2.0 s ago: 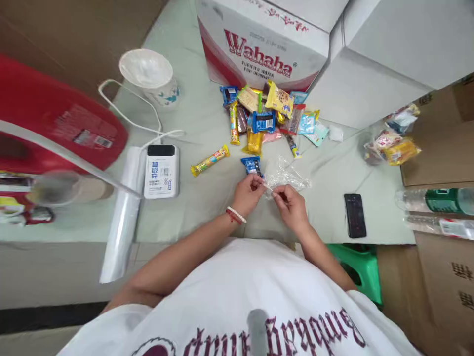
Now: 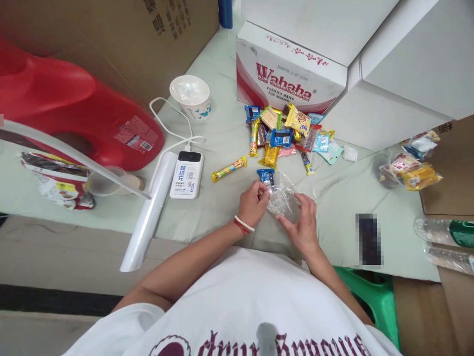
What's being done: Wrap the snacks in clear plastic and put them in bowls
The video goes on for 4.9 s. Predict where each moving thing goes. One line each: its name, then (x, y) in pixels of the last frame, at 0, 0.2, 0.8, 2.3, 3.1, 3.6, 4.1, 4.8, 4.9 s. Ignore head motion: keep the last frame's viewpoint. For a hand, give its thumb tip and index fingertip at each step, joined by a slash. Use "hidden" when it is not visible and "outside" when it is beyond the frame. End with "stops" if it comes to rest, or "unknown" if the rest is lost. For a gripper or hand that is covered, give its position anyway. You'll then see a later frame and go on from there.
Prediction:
clear plastic wrap sheet: (283, 198) (280, 202) (276, 210) (276, 215) stops
green-edged wafer packet: (270, 118) (270, 118) (270, 118) (270, 118) (270, 118) (270, 118) (261, 115) (279, 150) (260, 198)
pale yellow snack packet: (298, 120) (298, 120) (298, 120) (298, 120) (310, 152) (291, 126) (267, 116) (297, 158) (274, 200)
left hand: (270, 191)/(266, 193) (269, 190)/(262, 201) (274, 192)/(263, 168) (251, 212)/(255, 194) (252, 214)/(255, 195) (252, 214)/(254, 196) (252, 214)/(254, 196) (251, 221)/(251, 199) (249, 219)/(251, 198)
right hand: (278, 213)/(291, 197) (288, 196)/(287, 196) (292, 212)/(293, 215) (317, 207)/(315, 210) (310, 164)/(313, 149) (292, 142)/(290, 121) (268, 129)/(275, 109) (291, 170)/(297, 150) (279, 210)/(277, 195)

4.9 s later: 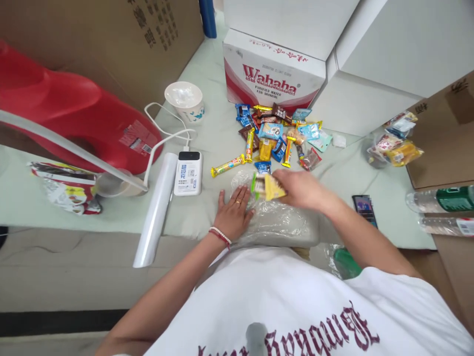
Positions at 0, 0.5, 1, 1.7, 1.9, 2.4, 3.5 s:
clear plastic wrap sheet: (278, 213) (278, 213) (270, 213) (268, 201) (267, 201) (260, 203) (271, 209)
green-edged wafer packet: (260, 185) (266, 202) (266, 202) (266, 202) (266, 202) (258, 203) (268, 209)
pale yellow snack packet: (273, 187) (289, 152) (303, 150) stops
left hand: (252, 209)/(252, 189) (240, 210)/(241, 191) (234, 246)/(244, 226) (237, 194)/(233, 191) (240, 194)/(232, 177) (237, 194)/(240, 192) (263, 218)/(268, 204)
right hand: (279, 195)/(275, 181) (283, 169)/(290, 148) (293, 249)/(288, 236) (292, 181)/(291, 177) (266, 181)/(264, 164) (269, 215)/(257, 212) (289, 213)/(289, 208)

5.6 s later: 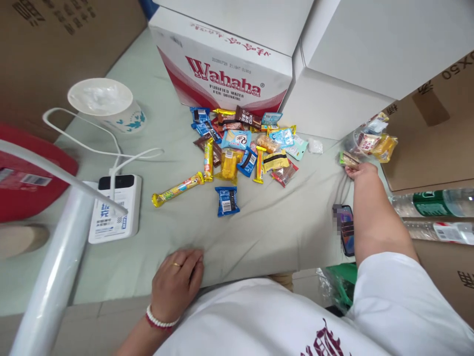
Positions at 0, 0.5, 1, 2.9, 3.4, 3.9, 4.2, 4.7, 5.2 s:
clear plastic wrap sheet: hidden (344, 159) (324, 164) (357, 141) (353, 142) (348, 143) stops
green-edged wafer packet: hidden (344, 159) (324, 164) (356, 142) (346, 144) stops
clear plastic wrap sheet: (315, 146) (315, 146) (315, 146) (315, 146) (315, 146) (298, 169) (241, 231) (230, 236) (231, 240)
left hand: (198, 256)/(203, 255) (199, 255)/(203, 254) (198, 257)/(204, 255) (197, 259)/(203, 258) (197, 261)/(203, 259) (198, 266)/(203, 264) (242, 233)/(235, 232) (215, 243)/(214, 242) (196, 255)/(191, 256)

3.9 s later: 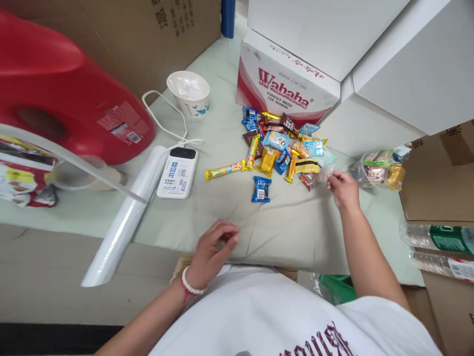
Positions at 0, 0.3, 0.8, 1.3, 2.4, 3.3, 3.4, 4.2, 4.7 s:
clear plastic wrap sheet: (326, 177) (276, 214) (267, 215) (270, 218) (251, 220) stops
white paper bowl with teal print: (190, 93) (190, 93) (190, 93) (190, 93) (190, 93) (224, 99) (236, 103) (307, 152) (346, 180)
wad of folded clear plastic: (188, 87) (188, 87) (188, 87) (188, 87) (188, 87) (225, 92) (229, 94) (301, 137) (333, 155)
left hand: (238, 234)/(241, 234) (276, 217)/(268, 215) (259, 217)/(251, 219) (246, 221)/(234, 224) (243, 209)/(238, 213) (237, 218)/(235, 223) stops
right hand: (326, 176)/(324, 177) (280, 219)/(280, 216) (277, 227)/(282, 214) (301, 211)/(302, 212) (232, 124)/(227, 125) (230, 118)/(226, 113) (246, 122)/(243, 116) unknown

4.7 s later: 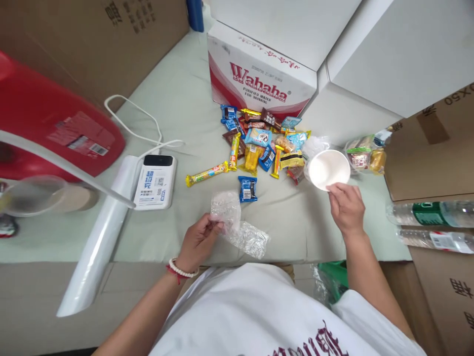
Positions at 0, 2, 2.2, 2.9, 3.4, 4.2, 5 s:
clear plastic wrap sheet: (238, 224) hidden hidden (234, 214) (251, 205) (253, 194) (265, 218)
white paper bowl with teal print: (328, 170) (402, 151) (413, 126) (407, 129) (398, 133) stops
right hand: (333, 192)/(329, 187) (401, 160)/(397, 159) (407, 134)/(410, 134) (314, 182)/(309, 180) (253, 198)/(254, 200) (258, 193)/(258, 194) (263, 234)/(266, 238)

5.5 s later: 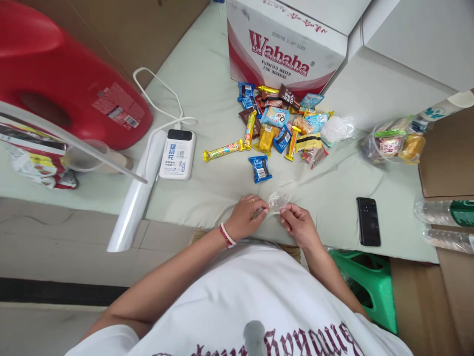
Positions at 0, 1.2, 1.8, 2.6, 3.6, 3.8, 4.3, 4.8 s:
clear plastic wrap sheet: (278, 201) (286, 218) (290, 202) (270, 206) (259, 186) (257, 199) (261, 201) (283, 202)
left hand: (267, 209)/(269, 213) (291, 203)/(290, 199) (276, 181)/(270, 186) (260, 176)/(260, 186) (222, 166)/(220, 179) (227, 169)/(226, 181) (221, 176)/(212, 175) (249, 204)/(254, 186)
right hand: (281, 210)/(282, 217) (292, 194)/(293, 198) (308, 193)/(308, 195) (277, 196)/(277, 194) (290, 198)/(289, 193) (279, 193)/(273, 183) (294, 194)/(298, 196) (326, 205)/(329, 206)

